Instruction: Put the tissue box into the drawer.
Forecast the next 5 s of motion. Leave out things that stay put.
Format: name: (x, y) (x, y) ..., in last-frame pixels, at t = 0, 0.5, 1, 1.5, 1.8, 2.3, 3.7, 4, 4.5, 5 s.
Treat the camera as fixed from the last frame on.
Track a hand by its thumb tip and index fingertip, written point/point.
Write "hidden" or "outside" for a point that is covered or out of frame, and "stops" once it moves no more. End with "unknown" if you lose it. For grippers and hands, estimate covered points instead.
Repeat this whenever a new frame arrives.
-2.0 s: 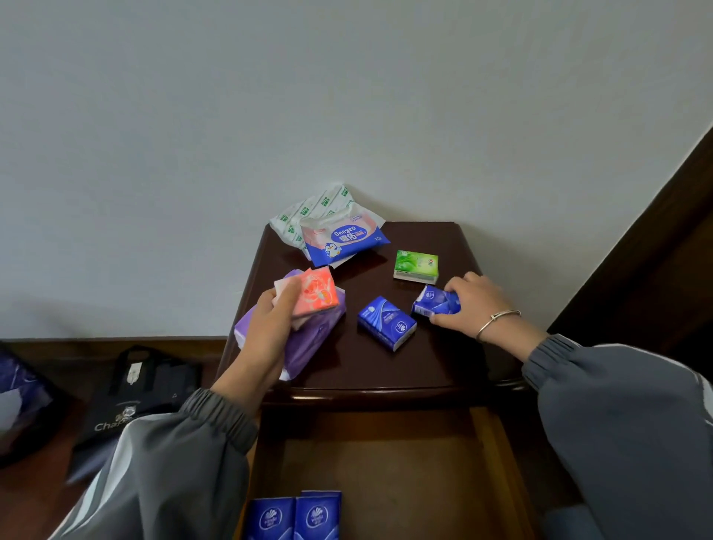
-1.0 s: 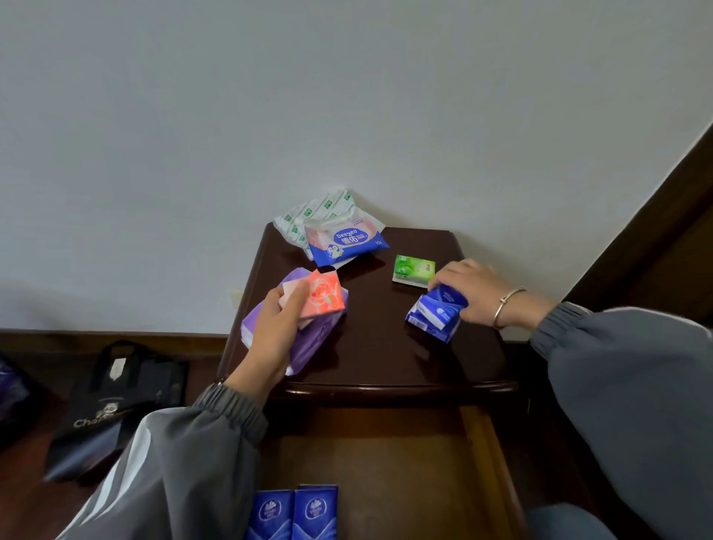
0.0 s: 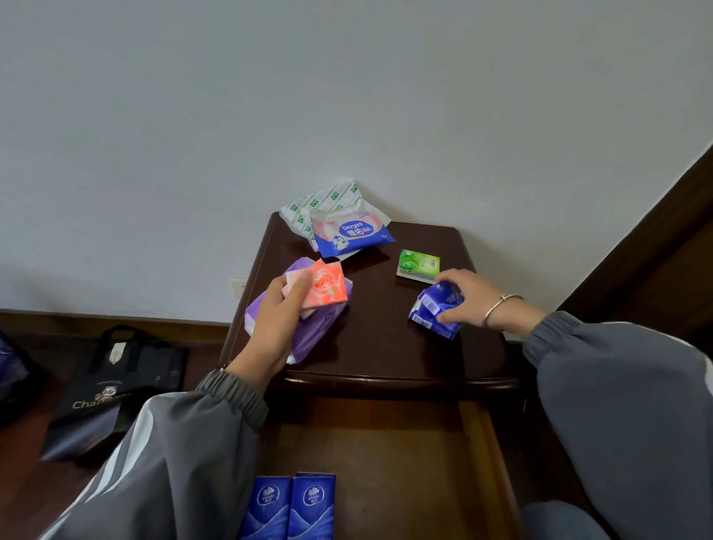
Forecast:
pink pocket tissue packs: (320, 285) (314, 284) (280, 448) (279, 445) (279, 447) (288, 448) (391, 499) stops
blue pocket tissue pack: (441, 299) (442, 320) (363, 482) (364, 504) (361, 511) (355, 514) stops
blue pocket tissue pack: (431, 318) (423, 317) (351, 496) hidden hidden hidden hidden hidden hidden hidden
left hand: (306, 272)/(305, 276) (302, 270)/(302, 269) (277, 443)/(276, 441) (267, 440)/(268, 438) (267, 442)/(269, 437) (281, 442)/(285, 436) (346, 498)/(340, 462) (350, 502)/(341, 464) (350, 511)/(340, 469) (328, 425)/(328, 409)
right hand: (437, 318)/(435, 278) (417, 336)/(431, 301) (340, 509)/(363, 461) (358, 487)/(368, 474) (347, 512)/(360, 471) (333, 461)/(334, 426) (390, 517)/(382, 460) (390, 519)/(385, 464) (391, 532)/(385, 475) (405, 455)/(394, 419)

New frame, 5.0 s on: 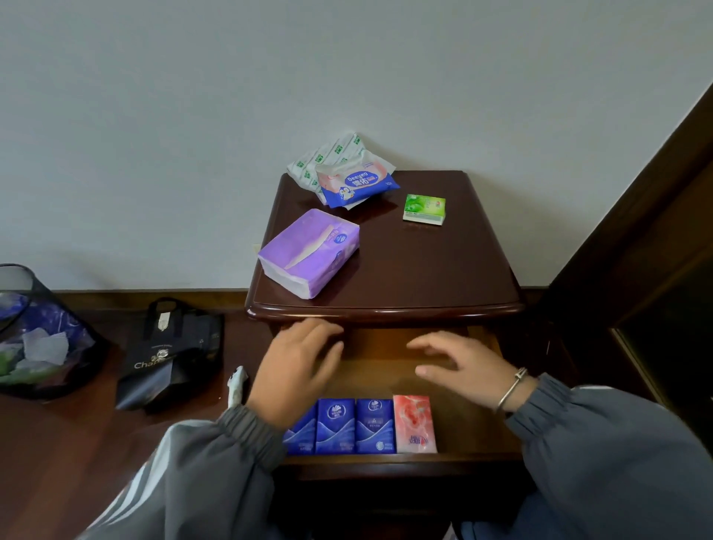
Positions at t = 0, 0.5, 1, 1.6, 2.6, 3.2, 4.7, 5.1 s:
white and green tissue pack: (325, 159) (325, 159) (348, 152) (334, 178) (300, 118) (391, 228) (465, 347) (455, 381)
opened flat purple tissue pack: hidden hidden hidden hidden hidden (342, 194) (357, 366) (340, 362)
blue and pink wet wipes pack: (356, 181) (356, 181) (362, 183) (383, 197) stops
left hand: (341, 342)/(342, 332) (320, 205)/(308, 189) (361, 195)/(323, 159) (323, 170)/(307, 180) (291, 129)/(289, 135) (397, 237)/(398, 227) (357, 375)/(360, 347) (346, 390)/(356, 370)
right hand: (414, 368)/(404, 341) (423, 250)/(445, 227) (421, 247)/(439, 225) (421, 247)/(440, 225) (424, 247)/(441, 231) (403, 256)/(413, 241) (497, 362)/(489, 345) (489, 371)/(482, 350)

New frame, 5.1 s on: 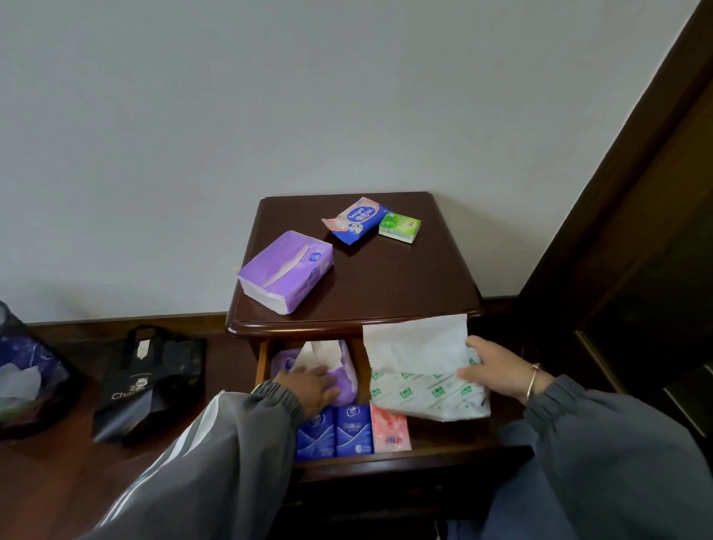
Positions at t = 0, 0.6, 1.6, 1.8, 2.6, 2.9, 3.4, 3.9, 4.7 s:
white and green tissue pack: (427, 384) (404, 370) stops
full purple tissue pack: (285, 271) (285, 271) (285, 271) (293, 267) (296, 269) (294, 268) (309, 357) (319, 370) (323, 372)
blue and pink wet wipes pack: (356, 219) (356, 219) (356, 219) (356, 219) (359, 215) (360, 214) (460, 263) (498, 329) (418, 387)
left hand: (327, 401)/(336, 382) (374, 379)/(376, 361) (311, 278)/(275, 241) (320, 290)/(288, 251) (306, 293)/(287, 257) (303, 293)/(287, 260) (302, 391)/(314, 335) (318, 393)/(327, 347) (409, 399)/(418, 390)
right hand: (456, 373)/(450, 354) (430, 353)/(441, 346) (413, 331)/(406, 321) (420, 290)/(413, 287) (340, 240)/(349, 220) (373, 215)/(368, 210) (493, 268)/(476, 268) (530, 336)/(508, 320) (440, 422)/(424, 390)

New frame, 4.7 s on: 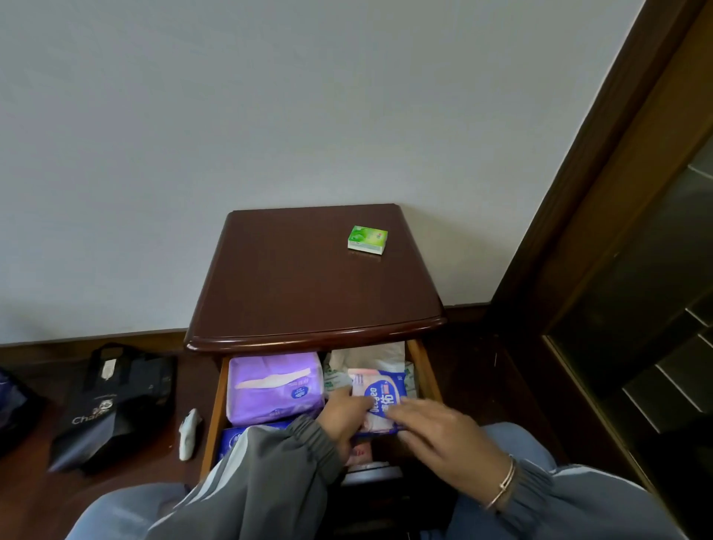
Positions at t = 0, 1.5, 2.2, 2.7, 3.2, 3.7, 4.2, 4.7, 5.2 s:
blue and pink wet wipes pack: (378, 397) (393, 418) stops
green pocket tissue pack: (368, 239) (368, 239) (368, 239) (374, 240) (365, 261) (360, 386) (352, 384) (338, 389) (338, 389)
left hand: (370, 410)/(380, 401) (363, 449)/(368, 403) (358, 292)/(365, 271) (373, 257)/(372, 227) (364, 278)/(358, 244) (359, 412)/(359, 363) (302, 417)/(294, 378) (301, 440)/(293, 378) (265, 502)/(273, 406)
right hand: (395, 432)/(381, 401) (422, 385)/(424, 370) (418, 352)/(419, 360) (417, 355)/(418, 360) (418, 354)/(419, 358) (374, 377)/(374, 370) (365, 383)/(372, 369) (359, 412)/(362, 369) (389, 491)/(369, 390)

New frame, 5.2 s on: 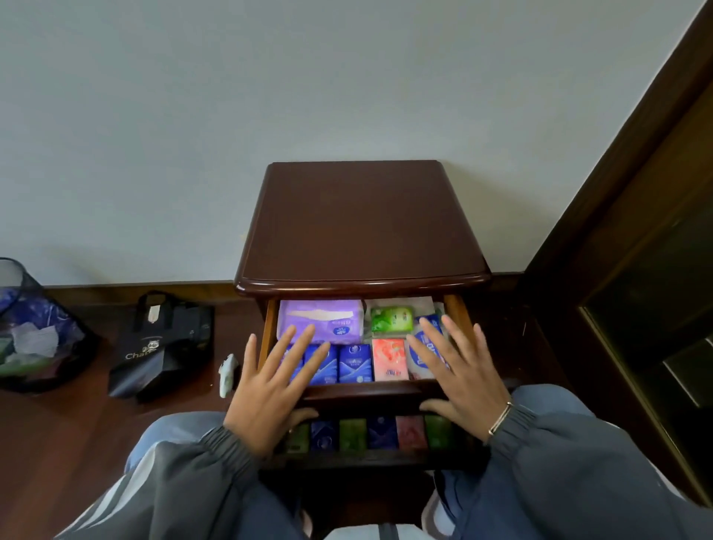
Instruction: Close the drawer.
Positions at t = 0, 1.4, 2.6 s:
lower wooden drawer: (368, 440) (369, 391) (362, 347)
left hand: (311, 430)/(320, 345) (319, 497)/(332, 413) (316, 345)/(349, 324)
right hand: (427, 430)/(411, 338) (399, 470)/(382, 393) (395, 338)/(369, 314)

